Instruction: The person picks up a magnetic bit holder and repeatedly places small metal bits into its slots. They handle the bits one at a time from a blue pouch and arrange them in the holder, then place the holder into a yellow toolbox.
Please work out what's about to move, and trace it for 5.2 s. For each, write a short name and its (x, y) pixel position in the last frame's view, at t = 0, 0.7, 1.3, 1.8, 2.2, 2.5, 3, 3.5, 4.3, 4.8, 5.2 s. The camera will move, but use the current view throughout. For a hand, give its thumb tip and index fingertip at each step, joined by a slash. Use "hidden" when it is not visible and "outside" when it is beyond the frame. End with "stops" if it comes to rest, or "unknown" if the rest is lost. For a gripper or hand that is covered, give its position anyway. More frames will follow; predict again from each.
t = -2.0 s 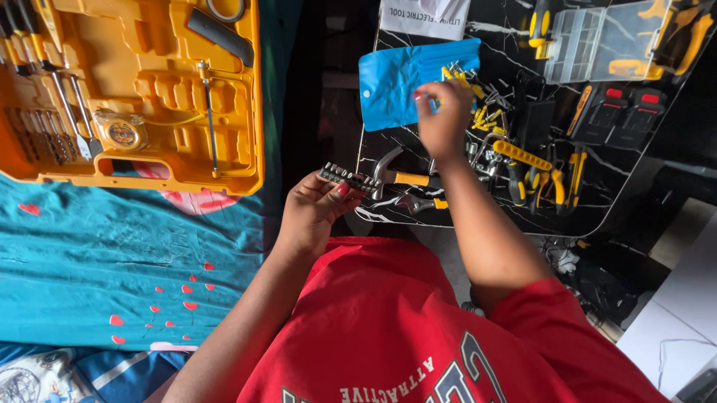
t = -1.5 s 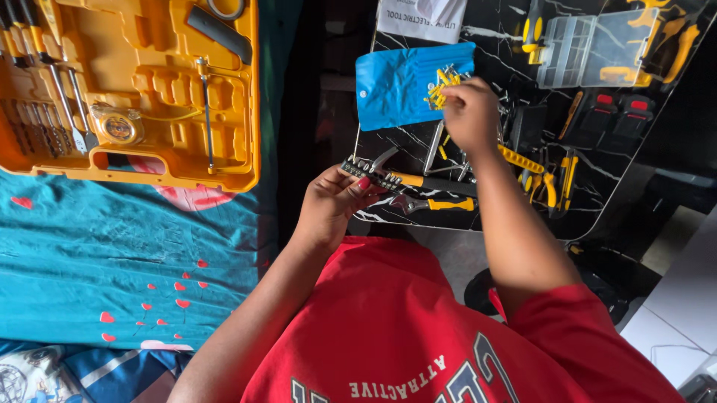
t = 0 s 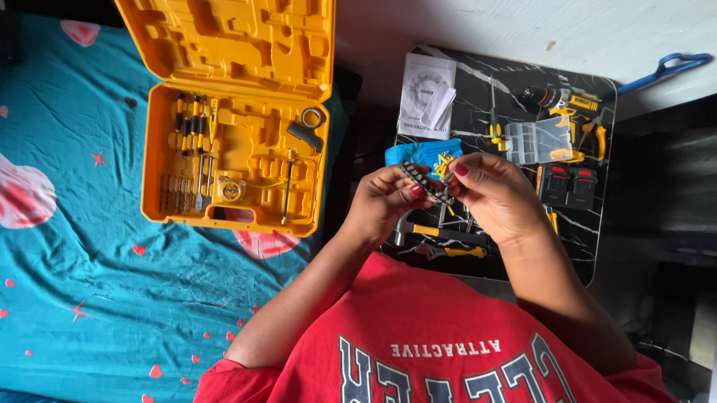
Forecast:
black bit holder strip with metal bits: (427, 184) (430, 185) (433, 187) (442, 192) (432, 184) (438, 185) (439, 186) (445, 192) (454, 201) (454, 208) (451, 213)
left hand: (417, 185)/(423, 175) (422, 193)/(425, 183) (426, 191)/(426, 183) (432, 198)/(431, 195) (427, 188)/(430, 178) (428, 186)/(430, 177) (430, 190)/(433, 177) (435, 198)/(437, 184) (445, 204)/(452, 189) (444, 209)/(451, 195) (443, 215)/(448, 200)
right hand: (465, 171)/(460, 166) (456, 178)/(457, 172) (448, 178)/(454, 175) (450, 191)/(455, 185) (449, 196)/(451, 190) (472, 189)/(460, 180) (465, 195)/(460, 180) (469, 204)/(464, 186) (472, 223)/(474, 195) (475, 233)/(475, 203) (476, 236)/(475, 209)

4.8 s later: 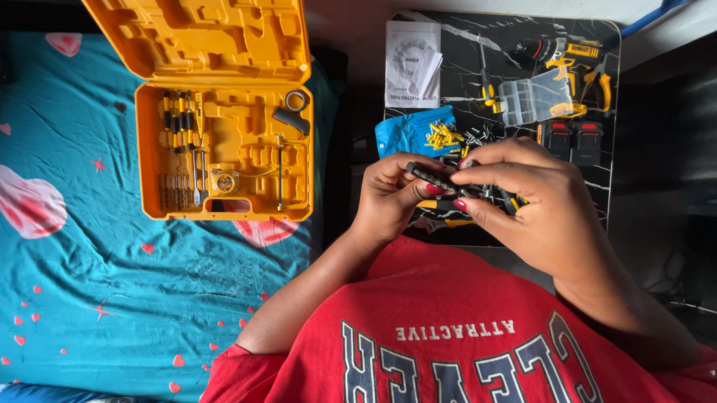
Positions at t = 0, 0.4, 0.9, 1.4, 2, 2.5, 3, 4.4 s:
black bit holder strip with metal bits: (439, 181) (436, 187) (436, 187) (431, 170) (418, 157) (414, 156) stops
left hand: (432, 184)/(437, 168) (431, 190)/(434, 175) (428, 192)/(432, 176) (430, 181)/(431, 161) (417, 168)/(414, 154) (411, 166)/(407, 155) stops
right hand: (461, 206)/(457, 174) (463, 208)/(457, 180) (458, 211)/(454, 182) (455, 175)/(458, 163) (434, 149)/(433, 144) (429, 153)/(428, 148) (444, 132)/(441, 117) (426, 161)/(426, 127)

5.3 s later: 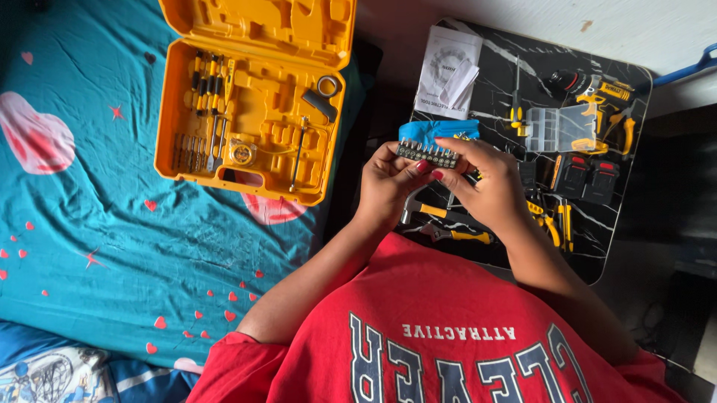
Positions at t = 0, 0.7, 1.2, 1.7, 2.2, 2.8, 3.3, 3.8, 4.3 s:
black bit holder strip with metal bits: (428, 154) (377, 173) (297, 144) (289, 130) (289, 132) (282, 128) (285, 131) (287, 129) (292, 135)
left hand: (420, 162)/(416, 149) (377, 178)/(371, 171) (293, 185)/(285, 178) (284, 168)/(277, 161) (306, 162)/(281, 131) (299, 161)/(279, 134) (287, 152)/(274, 130) (296, 155)/(276, 131) (294, 152)/(267, 131)
right hand: (437, 174)/(441, 143) (384, 187)/(381, 162) (303, 152)/(297, 137) (296, 139)/(291, 124) (299, 137)/(291, 130) (291, 129)/(292, 127) (297, 144)/(296, 144) (296, 137)/(293, 126) (305, 130)/(302, 116)

